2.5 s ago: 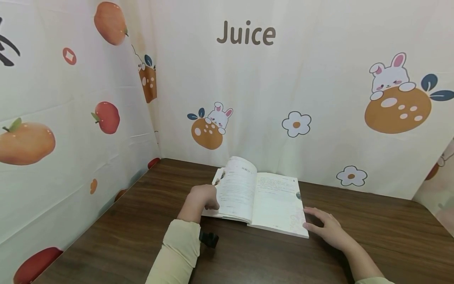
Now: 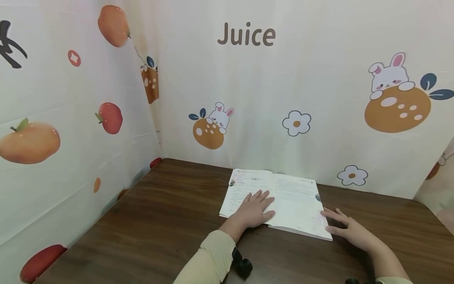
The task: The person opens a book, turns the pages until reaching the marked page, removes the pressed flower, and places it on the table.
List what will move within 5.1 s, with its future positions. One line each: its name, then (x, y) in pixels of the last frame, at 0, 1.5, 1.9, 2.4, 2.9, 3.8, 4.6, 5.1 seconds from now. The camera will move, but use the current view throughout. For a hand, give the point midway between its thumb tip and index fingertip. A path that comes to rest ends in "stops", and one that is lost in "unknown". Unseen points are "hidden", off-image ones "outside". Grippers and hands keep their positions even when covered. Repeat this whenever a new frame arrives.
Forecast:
left hand: (276, 206) (312, 223) (313, 216) (314, 209) (297, 190) (253, 181) (225, 202) (220, 213)
right hand: (325, 223) (331, 212) (328, 218) (327, 220) unknown

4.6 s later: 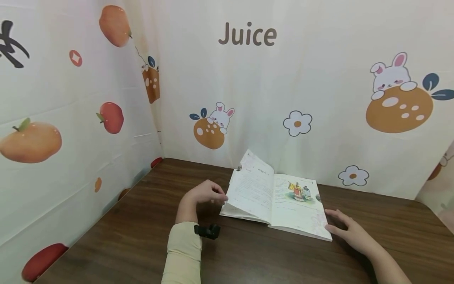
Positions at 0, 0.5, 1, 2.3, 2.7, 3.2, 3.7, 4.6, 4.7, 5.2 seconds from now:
left hand: (226, 202) (220, 213) (246, 190) (287, 221) (287, 223) (287, 223) (298, 223) (289, 196) (286, 193) (279, 188)

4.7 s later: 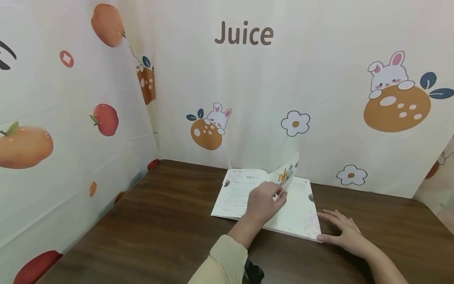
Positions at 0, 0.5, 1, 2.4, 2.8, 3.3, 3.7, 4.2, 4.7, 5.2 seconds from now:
left hand: (285, 195) (277, 190) (270, 183) (227, 187) (218, 199) (215, 207) (217, 207) (247, 195) (270, 209) (275, 213)

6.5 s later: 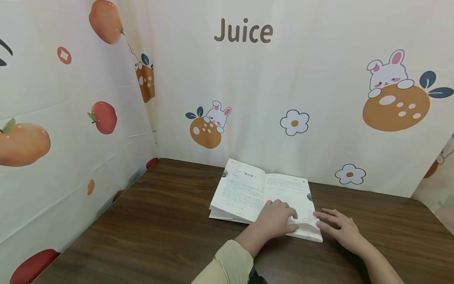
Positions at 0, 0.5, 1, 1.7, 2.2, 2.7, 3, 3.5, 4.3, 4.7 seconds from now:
left hand: (299, 225) (295, 209) (285, 191) (265, 180) (239, 182) (218, 196) (214, 205) (214, 194) (267, 207) (267, 206)

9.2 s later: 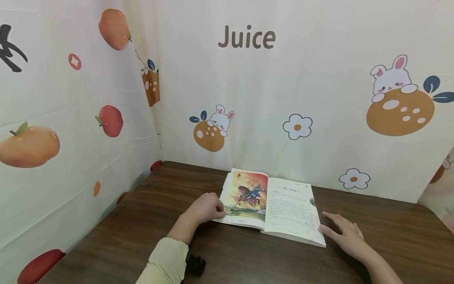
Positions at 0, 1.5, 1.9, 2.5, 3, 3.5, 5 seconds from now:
left hand: (223, 216) (276, 222) (283, 227) (285, 230) (287, 230) (300, 231) (278, 194)

